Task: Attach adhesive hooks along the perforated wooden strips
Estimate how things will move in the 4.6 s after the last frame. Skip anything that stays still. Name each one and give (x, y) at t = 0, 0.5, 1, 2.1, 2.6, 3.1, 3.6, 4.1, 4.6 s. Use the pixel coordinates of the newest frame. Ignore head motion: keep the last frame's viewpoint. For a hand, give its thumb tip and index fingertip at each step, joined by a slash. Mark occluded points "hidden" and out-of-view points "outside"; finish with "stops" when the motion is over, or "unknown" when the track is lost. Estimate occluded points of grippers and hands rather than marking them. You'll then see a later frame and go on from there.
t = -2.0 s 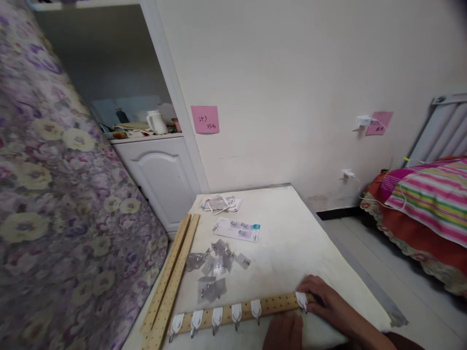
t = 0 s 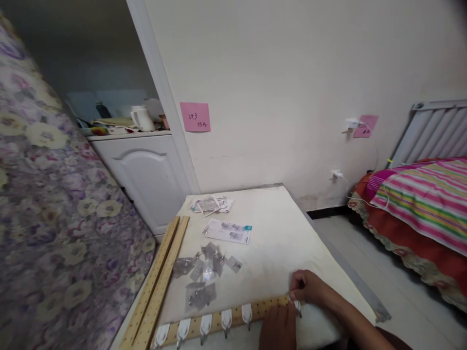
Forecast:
white adhesive hook: (247, 314) (247, 314) (247, 314) (246, 321) (248, 315) (272, 310) (275, 313) (275, 313) (277, 310)
right hand: (293, 298)/(296, 295) (291, 295)/(295, 294) (289, 297)/(294, 294) (254, 329)/(240, 324) (260, 320)/(241, 313) (282, 317)/(260, 294) (291, 316)/(271, 300) (282, 316)/(270, 313) (285, 313)/(272, 307)

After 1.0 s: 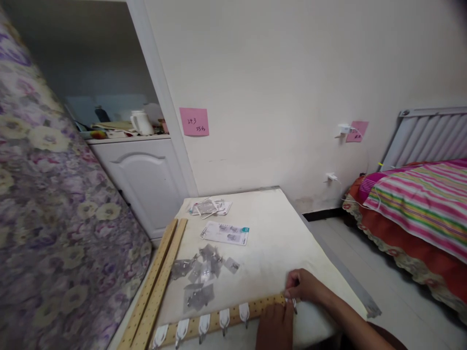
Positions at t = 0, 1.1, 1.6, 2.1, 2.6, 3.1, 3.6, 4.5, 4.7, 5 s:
white adhesive hook: (244, 312) (244, 320) (246, 315) (269, 309) (272, 312) (273, 312) (275, 309) stops
right hand: (286, 296)/(290, 294) (252, 327)/(238, 322) (258, 318)/(240, 312) (278, 315)/(258, 293) (288, 314)/(269, 299) (278, 314)/(267, 311) (282, 311)/(269, 305) (284, 290)/(280, 292) (276, 302)/(273, 303) (274, 301)/(272, 303)

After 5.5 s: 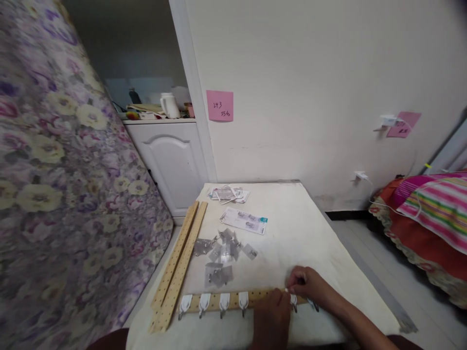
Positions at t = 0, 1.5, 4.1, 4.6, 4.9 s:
white adhesive hook: (243, 301) (243, 301) (271, 298) stops
left hand: (285, 300)/(289, 307) (283, 300)/(288, 302) (259, 333)/(268, 337) (258, 327)/(266, 329) (254, 327)/(268, 304)
right hand: (295, 290)/(292, 291) (292, 291)/(290, 287) (280, 305)/(264, 282) (280, 306)/(264, 284) (279, 307)/(265, 285)

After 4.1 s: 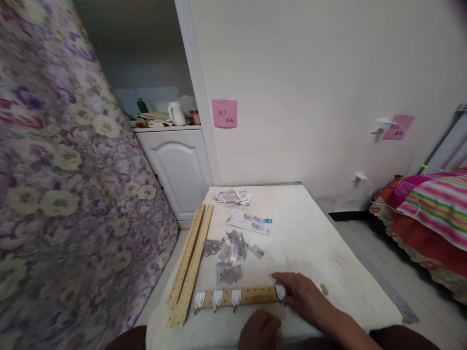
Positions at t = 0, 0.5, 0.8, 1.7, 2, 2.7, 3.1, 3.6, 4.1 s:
left hand: (271, 325)/(279, 329) (269, 320)/(277, 322) (266, 320)/(278, 299) (274, 307)/(280, 304) (271, 306)/(278, 303) (273, 303)/(279, 296) (271, 303)/(278, 294) (272, 304)/(280, 296) (271, 306)/(279, 299)
right hand: (290, 298)/(274, 277) (290, 300)/(273, 280) (289, 301)/(274, 281) (292, 291)/(284, 292) (289, 287)/(281, 291) (293, 272)/(290, 275) (286, 286)/(280, 287) (283, 289)/(279, 288) (279, 292)/(278, 287)

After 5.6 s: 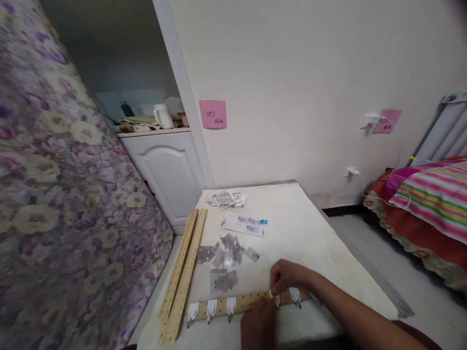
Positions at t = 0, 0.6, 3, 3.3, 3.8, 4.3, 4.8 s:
white adhesive hook: (231, 306) (231, 306) (255, 302) (255, 304) (255, 308) (252, 305) (253, 304)
left hand: (266, 310)/(275, 301) (268, 311)/(273, 304) (239, 340)/(244, 331) (240, 338)/(247, 332) (245, 338)/(252, 325) (250, 322)/(256, 310) (249, 319)/(254, 308)
right hand: (275, 297)/(274, 291) (273, 294)/(274, 290) (261, 309)/(245, 297) (261, 313)/(247, 299) (264, 310)/(250, 301) (264, 307)/(254, 297) (266, 290)/(260, 295)

